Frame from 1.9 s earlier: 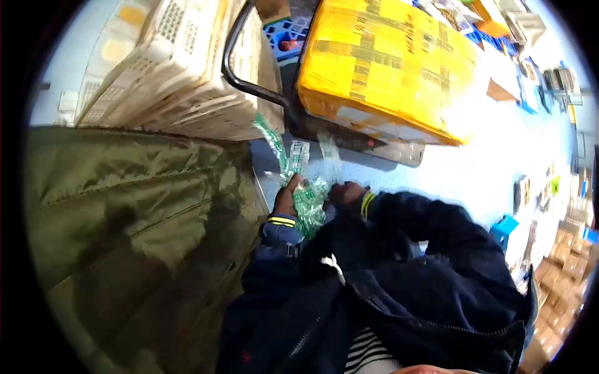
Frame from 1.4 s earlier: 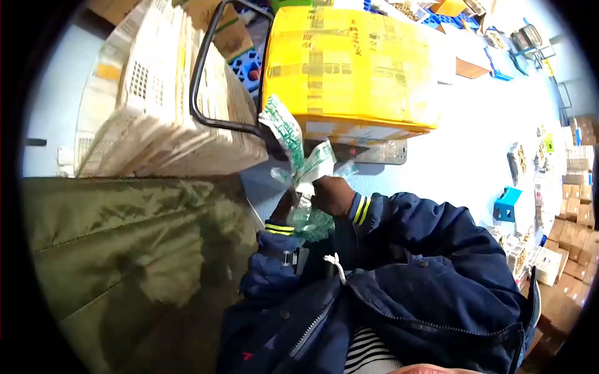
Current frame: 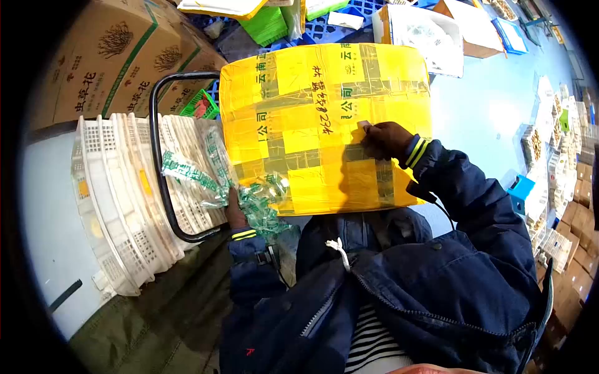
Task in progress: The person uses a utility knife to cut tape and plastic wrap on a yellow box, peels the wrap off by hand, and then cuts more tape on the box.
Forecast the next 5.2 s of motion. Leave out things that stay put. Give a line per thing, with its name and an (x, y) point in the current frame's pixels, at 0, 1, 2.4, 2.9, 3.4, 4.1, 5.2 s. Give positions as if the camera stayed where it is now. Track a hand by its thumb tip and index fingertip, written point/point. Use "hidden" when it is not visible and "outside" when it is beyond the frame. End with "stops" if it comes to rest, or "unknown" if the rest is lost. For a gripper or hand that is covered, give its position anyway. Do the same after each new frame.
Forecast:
crumpled bundle of green-printed clear tape: (251, 201) (251, 199) (252, 201) (253, 200) (255, 205) (247, 209) (225, 224)
small utility knife: (365, 126) (354, 122) (353, 101) (393, 39) outside outside (259, 205)
strip of green-printed clear tape: (347, 84) (349, 85) (350, 81) (351, 75) (377, 53) (417, 25) hidden
left hand: (231, 184)/(239, 183) (231, 185)/(241, 182) (229, 188)/(240, 184) (229, 186)/(239, 184) (233, 196)/(236, 195) (237, 204)/(234, 196) (213, 222)/(225, 211)
right hand: (366, 123)/(366, 142) (351, 116)/(349, 135) (362, 111)/(364, 106) (350, 99)/(355, 96) outside outside (261, 214)/(240, 194)

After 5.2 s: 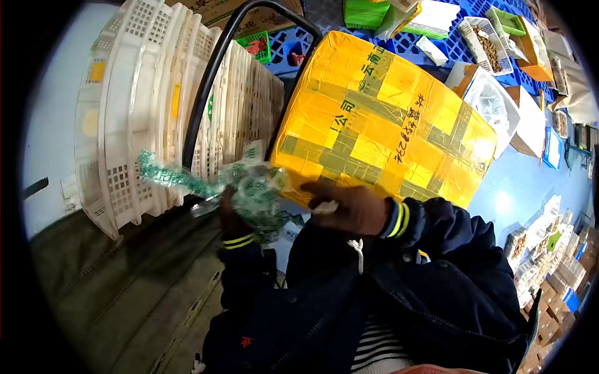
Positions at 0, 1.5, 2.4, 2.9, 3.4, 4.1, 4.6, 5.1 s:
crumpled bundle of green-printed clear tape: (251, 194) (284, 183) (283, 182) (282, 184) (284, 192) (277, 206) (347, 178) (386, 243)
small utility knife: (325, 208) (363, 109) hidden hidden hidden hidden (416, 160) (394, 253)
strip of green-printed clear tape: (358, 90) (358, 90) (360, 87) (363, 83) (415, 30) (425, 69) (432, 115) hidden
left hand: (237, 186)/(257, 179) (269, 172)/(280, 169) (269, 170)/(283, 163) (269, 174)/(278, 169) (264, 177)/(276, 173) (264, 191)/(270, 189) (319, 188)/(320, 170) (340, 247)/(363, 235)
right hand: (322, 218)/(307, 185) (357, 118)/(360, 119) (347, 131)/(340, 122) (352, 126)/(346, 105) (442, 12)/(439, 13) (555, 108)/(553, 111) (416, 171)/(414, 148) (379, 296)/(371, 287)

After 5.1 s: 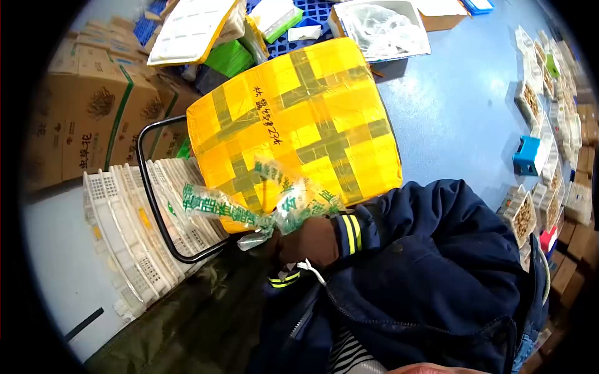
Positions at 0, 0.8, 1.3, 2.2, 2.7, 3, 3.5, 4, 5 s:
crumpled bundle of green-printed clear tape: (281, 210) (283, 283) (422, 250) (477, 127) (476, 64) (433, 73) outside outside outside
small utility knife: (274, 213) (357, 294) (452, 249) (517, 125) (509, 62) (470, 51) outside outside (385, 41)
left hand: (253, 236)/(274, 217) (279, 304)/(287, 291) (432, 269)/(448, 256) (383, 169)/(398, 140) (460, 88)/(461, 92) (447, 51)/(437, 48) (357, 20)/(361, 19) (357, 43)/(361, 36) (396, 38)/(392, 42)
right hand: (299, 258)/(275, 253) (355, 312)/(347, 290) (444, 267)/(448, 240) (512, 124)/(508, 123) (503, 61)/(500, 63) (475, 58)/(468, 56) outside outside (393, 42)/(383, 46)

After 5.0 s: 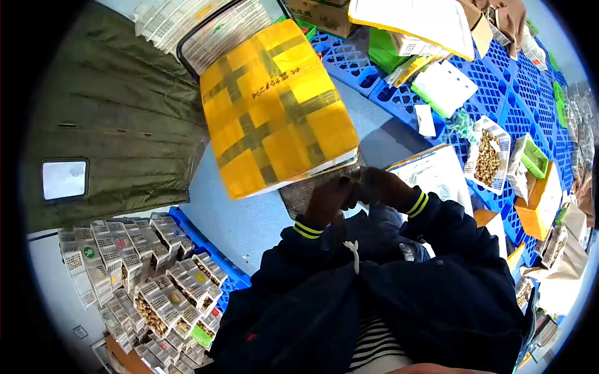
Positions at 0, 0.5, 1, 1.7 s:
left hand: (351, 184)/(352, 182) (319, 242)/(322, 230) (294, 211)/(300, 217) (307, 217)/(311, 218)
right hand: (360, 186)/(357, 177) (323, 245)/(321, 243) (392, 287)/(379, 277) (382, 253)/(375, 249)

